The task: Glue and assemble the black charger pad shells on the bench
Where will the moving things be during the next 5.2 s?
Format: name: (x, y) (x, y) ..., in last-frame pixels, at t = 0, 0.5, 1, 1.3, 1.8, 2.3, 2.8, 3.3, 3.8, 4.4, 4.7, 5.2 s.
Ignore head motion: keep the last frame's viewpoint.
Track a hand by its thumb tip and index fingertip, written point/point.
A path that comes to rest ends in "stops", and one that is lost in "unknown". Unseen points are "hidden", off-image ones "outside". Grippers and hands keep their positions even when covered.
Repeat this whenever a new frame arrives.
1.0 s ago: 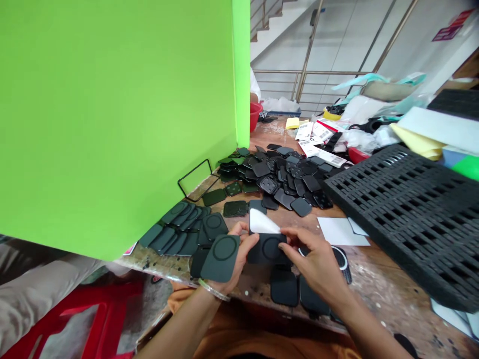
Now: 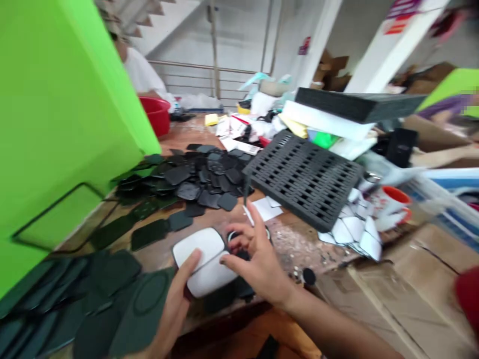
black ring-embossed cover pad: (144, 307) (198, 312) (178, 322) (165, 321) (198, 324) (140, 314) (140, 320) (147, 321) (148, 322) (147, 320) (149, 319) (152, 324)
black ring-embossed cover pad: hidden hidden (287, 212) (213, 258) (217, 233) (222, 245) (217, 271) (222, 276) (222, 276) (220, 277) (220, 277) (218, 273)
white backing sheet: (204, 261) (387, 216) (348, 233) (348, 233) hidden hidden hidden hidden hidden hidden hidden hidden
black hinged charger shell: (217, 270) (218, 264) (210, 274) (210, 274) (210, 273) (184, 283) (200, 301) (205, 306) (204, 305) (203, 305) (204, 304) (204, 300)
left hand: (198, 248)/(196, 239) (219, 278)/(221, 266) (200, 280)/(201, 267) (210, 273)/(207, 270) (221, 293)/(197, 245) (185, 281)/(190, 268) (198, 295)/(210, 283) (206, 298)/(217, 284) (206, 297)/(217, 285) (205, 297)/(215, 287) (206, 296)/(215, 285) (207, 286)/(211, 288)
right hand: (231, 256)/(253, 205) (397, 216)/(474, 213) (282, 225)/(286, 210) (228, 254)/(217, 234) (224, 230)/(230, 235) (227, 237)/(233, 241) (223, 258)/(234, 262) (228, 260)/(239, 264) (227, 261)/(239, 266) (225, 261)/(240, 267) (224, 260)/(239, 266) (228, 258)/(233, 265)

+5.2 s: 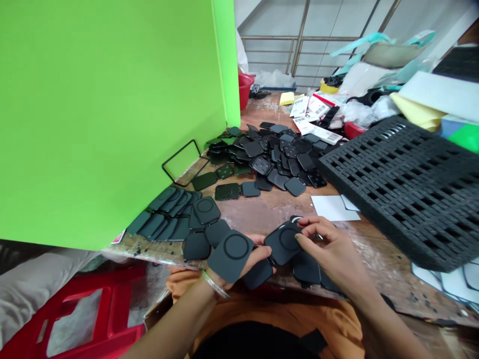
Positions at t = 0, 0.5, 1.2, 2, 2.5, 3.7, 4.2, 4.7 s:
black ring-embossed cover pad: (231, 255) (232, 263) (226, 269) (236, 270) (242, 271) (243, 281) (232, 300) (286, 231)
black ring-embossed cover pad: (284, 243) (285, 242) (282, 246) (228, 223) (197, 210) stops
black hinged charger shell: (270, 259) (271, 258) (269, 263) (222, 240) (196, 227) stops
black hinged charger shell: (304, 254) (304, 254) (304, 254) (304, 254) (302, 249) hidden (263, 219) (260, 247)
right hand: (298, 235)/(301, 243) (299, 235)/(301, 244) (288, 235)/(304, 233) (279, 218)/(284, 232) (320, 252)/(314, 253) (267, 294)/(248, 288) (250, 342)/(239, 344) (301, 220)/(301, 224)

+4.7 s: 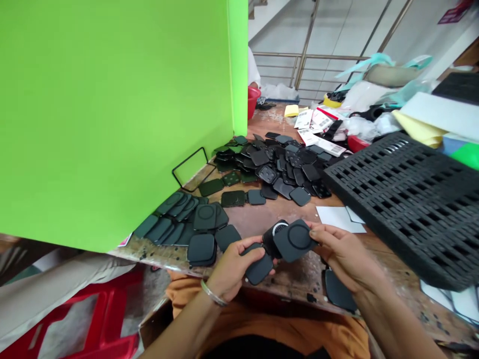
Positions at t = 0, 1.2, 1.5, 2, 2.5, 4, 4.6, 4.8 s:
black ring-embossed cover pad: (294, 240) (282, 248) (283, 249) (283, 248) (284, 248) (292, 245) (288, 250) (288, 251)
black hinged charger shell: (268, 255) (268, 264) (269, 265) (269, 263) (270, 263) (269, 262) (273, 266) (273, 267)
left hand: (271, 250)/(272, 241) (272, 259)/(274, 250) (272, 258)/(275, 249) (273, 258)/(275, 250) (274, 257)/(276, 249) (271, 254)/(276, 245) (274, 261)/(282, 249) (274, 261)/(282, 249)
right hand: (309, 230)/(309, 234) (294, 237)/(296, 240) (294, 237)/(296, 238) (295, 235)/(297, 238) (295, 235)/(299, 240) (309, 249)/(310, 255) (302, 239)/(303, 241) (302, 239)/(303, 240)

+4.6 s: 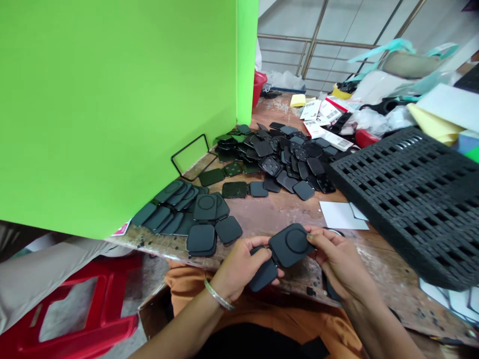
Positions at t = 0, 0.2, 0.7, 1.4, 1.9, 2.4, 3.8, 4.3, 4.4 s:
black ring-embossed cover pad: (290, 244) (291, 245) (291, 245) (291, 245) (292, 243) (292, 244) (233, 217) (196, 197) (192, 201)
black hinged charger shell: (274, 259) (274, 260) (274, 260) (275, 260) (276, 259) (276, 261) (226, 239) (184, 212) (180, 217)
left hand: (275, 255)/(284, 243) (275, 255)/(283, 243) (276, 254)/(284, 243) (280, 247)/(282, 241) (280, 246)/(282, 240) (281, 247)/(283, 241) (222, 228)/(218, 247) (211, 219)/(209, 205) (239, 234)/(242, 223)
right hand: (306, 234)/(306, 236) (306, 234)/(306, 235) (306, 234)/(306, 233) (307, 233)/(312, 242) (310, 235)/(312, 244) (309, 234)/(310, 242) (288, 220)/(284, 236) (309, 244)/(308, 250) (327, 242)/(327, 247)

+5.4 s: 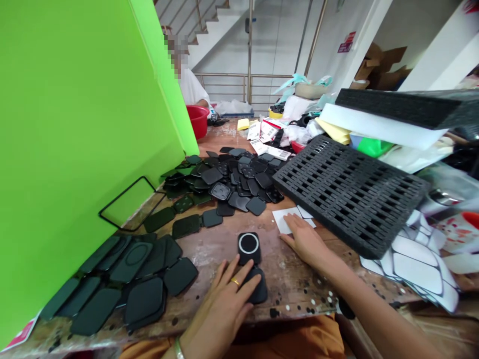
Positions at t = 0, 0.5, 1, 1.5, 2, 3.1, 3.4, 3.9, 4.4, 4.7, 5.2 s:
black hinged charger shell: (252, 267) (230, 263) (227, 263) (227, 263) (227, 263) (227, 263) (228, 262) (227, 285) (230, 300) stops
white backing sheet: (292, 219) (291, 233) (267, 274) (265, 298) (294, 268) (283, 277) stops
black ring-embossed cover pad: hidden hidden (275, 257) (268, 276) (319, 216) (246, 261) (255, 245) (253, 257) (249, 278) stops
left hand: (242, 301)/(263, 278) (231, 297)/(242, 270) (256, 275)/(254, 257) (265, 275)/(263, 270) (281, 265)/(277, 254) (227, 268)/(232, 258) (240, 278)/(222, 236) (227, 281)/(235, 266) (232, 299)/(244, 279) stops
right hand: (284, 235)/(283, 219) (287, 248)/(283, 248) (285, 244)/(280, 237) (265, 266)/(259, 268) (334, 220)/(330, 219) (257, 253)/(262, 261) (265, 240)/(269, 247) (263, 250)/(268, 257) (258, 266)/(267, 277) stops

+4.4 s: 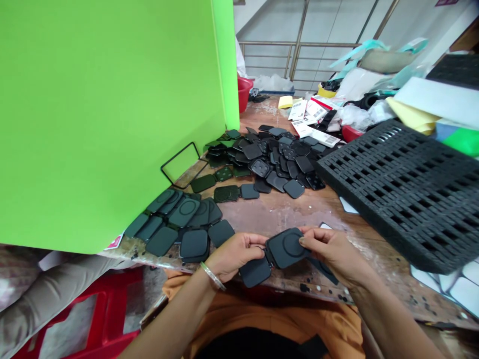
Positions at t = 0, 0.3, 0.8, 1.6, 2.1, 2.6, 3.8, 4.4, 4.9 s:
black hinged charger shell: (268, 260) (269, 261) (270, 262) (271, 261) (270, 261) (271, 259) (259, 263) (174, 227) (180, 224)
black ring-embossed cover pad: (287, 247) (287, 249) (288, 250) (288, 249) (287, 248) (287, 245) (275, 244) (187, 211) (190, 208)
left hand: (271, 260)/(281, 246) (272, 260)/(283, 248) (273, 261)/(283, 248) (274, 259)/(283, 247) (276, 255)/(281, 248) (276, 253)/(283, 245) (259, 252)/(266, 237) (181, 221)/(175, 205) (256, 240)/(260, 230)
right hand: (299, 239)/(305, 251) (298, 241)/(304, 251) (298, 241)/(304, 252) (299, 239)/(304, 250) (299, 240)/(302, 249) (304, 240)/(305, 248) (300, 216)/(298, 230) (353, 231)/(355, 233) (346, 212)/(344, 214)

